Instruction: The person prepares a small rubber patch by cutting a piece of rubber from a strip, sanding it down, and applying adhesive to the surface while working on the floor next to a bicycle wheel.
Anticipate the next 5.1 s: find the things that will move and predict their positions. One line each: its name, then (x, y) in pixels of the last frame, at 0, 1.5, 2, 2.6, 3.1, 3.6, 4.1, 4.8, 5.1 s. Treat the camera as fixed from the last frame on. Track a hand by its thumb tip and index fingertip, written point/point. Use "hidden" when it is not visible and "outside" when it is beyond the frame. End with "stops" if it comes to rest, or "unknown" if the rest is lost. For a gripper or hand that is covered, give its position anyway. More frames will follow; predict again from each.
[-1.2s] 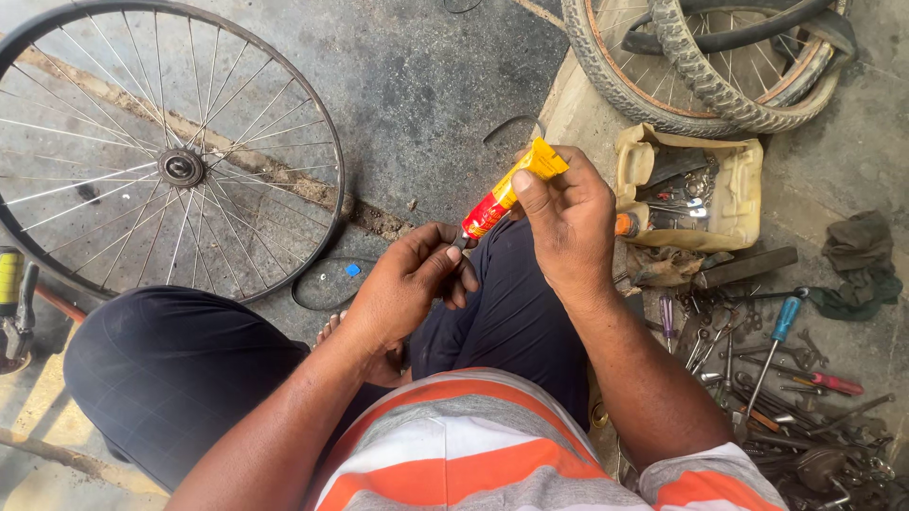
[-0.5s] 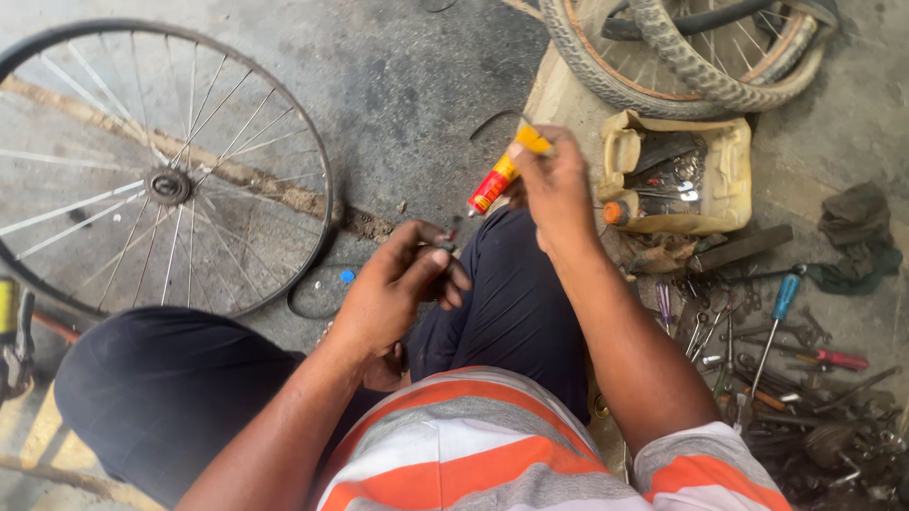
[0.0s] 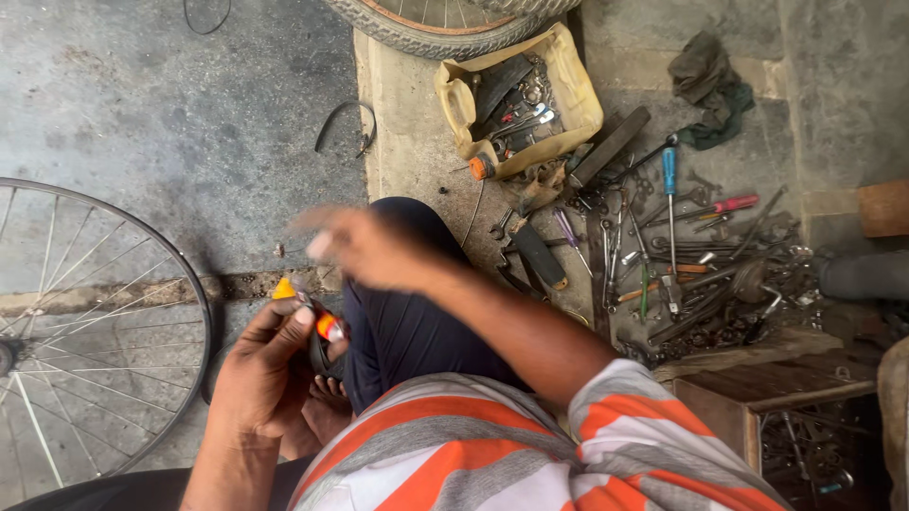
yellow and red glue tube: (308, 308) (258, 304) (266, 308) (506, 85) (523, 75) stops
small black rubber patch: (303, 295) (259, 289) (262, 289) (261, 295) (288, 298) (338, 301) (390, 304) (394, 314) (395, 314)
wooden block wrapped in gray sandpaper: (538, 254) (538, 254) (538, 254) (538, 254) (505, 240) (418, 291) (400, 333) (403, 341) (403, 341)
left hand: (299, 313)/(307, 305) (267, 300)/(271, 298) (271, 304)/(277, 299) (266, 310)/(268, 308) (288, 315)/(293, 313) (331, 317)/(339, 314) (382, 315)/(378, 312) (391, 326)/(381, 317) (389, 326)/(383, 320)
right hand: (319, 250)/(301, 235) (311, 291)/(313, 273) (311, 301)/(298, 280) (537, 134)/(555, 121) (512, 248)/(514, 236) (422, 293)/(425, 252) (406, 330)/(419, 306) (426, 317)/(390, 315) (425, 315)/(390, 314)

